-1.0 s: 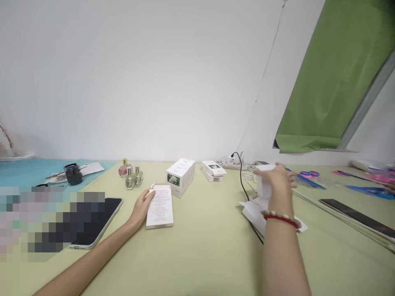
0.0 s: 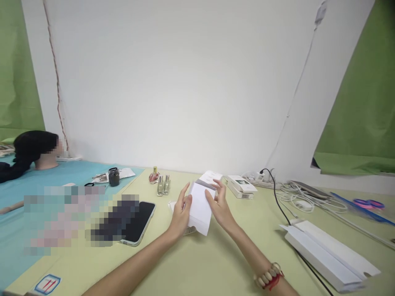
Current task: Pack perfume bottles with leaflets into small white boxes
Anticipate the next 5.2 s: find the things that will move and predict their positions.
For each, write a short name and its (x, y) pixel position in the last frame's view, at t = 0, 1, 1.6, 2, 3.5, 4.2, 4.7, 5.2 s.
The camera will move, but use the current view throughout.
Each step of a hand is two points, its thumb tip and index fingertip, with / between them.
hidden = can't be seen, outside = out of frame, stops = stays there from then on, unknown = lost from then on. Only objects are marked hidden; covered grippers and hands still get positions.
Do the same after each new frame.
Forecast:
white folded cardboard insert: (200, 207) (211, 218) (213, 221) (214, 229) (207, 201) (207, 207) stops
left hand: (192, 195)/(190, 184) (201, 207)/(204, 196) (204, 213)/(204, 196) (204, 211)/(201, 197) (197, 201)/(196, 192) (197, 203)/(197, 198) (195, 202)/(193, 200) (196, 201)/(194, 203)
right hand: (208, 191)/(213, 180) (218, 200)/(214, 198) (217, 199)/(210, 197) (210, 201)/(205, 202) (205, 207)/(208, 196) (202, 212)/(197, 203) (200, 213)/(195, 202) (201, 216)/(196, 204)

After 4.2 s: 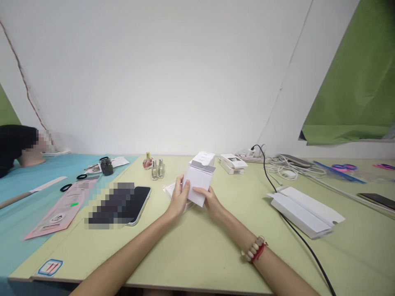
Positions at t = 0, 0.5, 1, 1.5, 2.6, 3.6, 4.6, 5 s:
white perfume box with red picture: (173, 192) (173, 192) (173, 192) (173, 192) (173, 192) (173, 192) (198, 202) (199, 203)
white folded cardboard insert: (198, 183) (196, 183) (196, 183) (197, 184) (200, 185) (200, 184) (216, 178) (226, 170)
left hand: (190, 181)/(190, 176) (188, 181)/(186, 179) (188, 179)/(187, 181) (190, 178)/(193, 180) (191, 179)/(196, 180) (190, 180)/(181, 171) (197, 199)/(186, 192) unknown
right hand: (194, 188)/(190, 182) (192, 190)/(188, 181) (193, 192)/(189, 182) (199, 187)/(189, 183) (203, 184)/(193, 179) (195, 188)/(190, 181) (213, 176)/(212, 173) (221, 170)/(223, 168)

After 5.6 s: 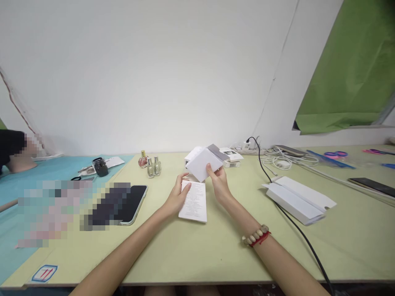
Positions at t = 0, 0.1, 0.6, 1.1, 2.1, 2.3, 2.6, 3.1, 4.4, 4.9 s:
white perfume box with red picture: (194, 201) (194, 201) (193, 200) (193, 198) (192, 193) (192, 193) (191, 192) (190, 194) hidden hidden
white folded cardboard insert: (205, 163) (205, 163) (202, 163) (200, 166) (193, 176) (192, 173) (190, 175) (187, 176) hidden hidden
left hand: (192, 184)/(190, 175) (190, 183)/(188, 173) (191, 184)/(181, 170) (189, 183)/(176, 171) (190, 187)/(184, 173) (188, 186)/(187, 176) (186, 184)/(189, 180) (191, 187)/(187, 183) unknown
right hand: (209, 164)/(211, 158) (208, 164)/(209, 158) (209, 165)/(209, 155) (206, 168)/(217, 150) (204, 171)/(204, 172) (203, 172)/(203, 171) (199, 178)/(198, 176) (198, 180)/(196, 178) (156, 159)/(152, 146) (143, 161)/(138, 156)

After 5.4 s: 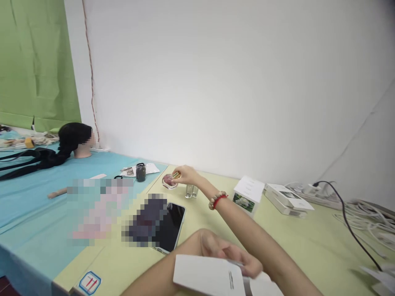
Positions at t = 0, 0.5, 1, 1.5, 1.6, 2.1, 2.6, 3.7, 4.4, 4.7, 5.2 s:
white perfume box with red picture: (213, 278) (238, 233) (231, 220) (233, 222) (234, 222) (237, 225) (238, 226) stops
white folded cardboard insert: hidden (240, 204) (231, 202) (224, 197) (224, 198) (229, 199) (231, 200) (233, 200) (239, 203) stops
round pink perfume bottle with gold cap: (170, 180) (244, 181) (237, 191) (237, 200) (238, 200) (240, 201) (245, 203) (240, 210) (237, 208) hidden hidden
left hand: (224, 260)/(242, 269) (237, 214)/(232, 212) (227, 212)/(222, 204) (225, 216)/(220, 202) (226, 216)/(221, 202) (230, 220)/(226, 205) (232, 222)/(228, 208) (231, 222)/(226, 207) (229, 217)/(222, 196) (233, 219)/(229, 202) (230, 216)/(232, 208)
right hand: (174, 182)/(174, 177) (243, 177)/(239, 174) (242, 193)/(237, 187) (238, 206)/(238, 201) (239, 208)/(242, 203) (240, 203)/(251, 206) (244, 206)/(256, 216) (236, 208)/(245, 214) (256, 204)/(249, 203) (254, 216)/(247, 217) (254, 212)/(249, 195)

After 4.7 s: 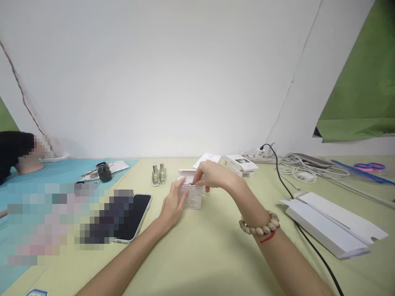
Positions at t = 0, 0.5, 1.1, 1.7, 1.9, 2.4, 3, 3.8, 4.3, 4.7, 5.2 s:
left hand: (186, 193)/(184, 179) (184, 191)/(187, 184) (186, 194)/(188, 187) (186, 194)/(187, 187) (186, 192)/(187, 185) (185, 192)/(188, 184) (186, 192)/(187, 184) (179, 181)/(173, 174) (179, 182)/(174, 180) (183, 188)/(183, 185) (187, 191)/(185, 186)
right hand: (200, 185)/(196, 188) (202, 182)/(200, 169) (196, 183)/(192, 185) (197, 186)/(190, 182) (196, 184)/(191, 182) (194, 186)/(189, 183) (194, 184)/(189, 183) (193, 182)/(191, 185) (191, 186)/(186, 183) (193, 183)/(187, 182) (192, 180)/(190, 184)

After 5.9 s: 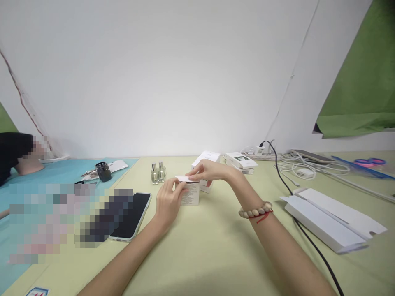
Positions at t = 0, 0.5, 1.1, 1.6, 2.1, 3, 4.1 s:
white perfume box with red picture: (189, 192) (189, 192) (187, 190) (188, 194) (183, 193) (199, 181) (201, 181)
white perfume box with dark picture: (241, 160) (241, 160) (241, 160) (241, 160) (241, 160) (241, 160) (240, 146)
left hand: (184, 189)/(186, 185) (183, 188)/(183, 176) (197, 202)/(174, 173) (194, 201)/(183, 177) (191, 198)/(187, 185) (208, 195)/(194, 178) (206, 193)/(190, 173)
right hand: (191, 181)/(186, 181) (191, 185)/(186, 181) (203, 191)/(187, 170) (199, 193)/(183, 175) (188, 194)/(174, 180) (213, 159)/(212, 154) (258, 139)/(252, 145)

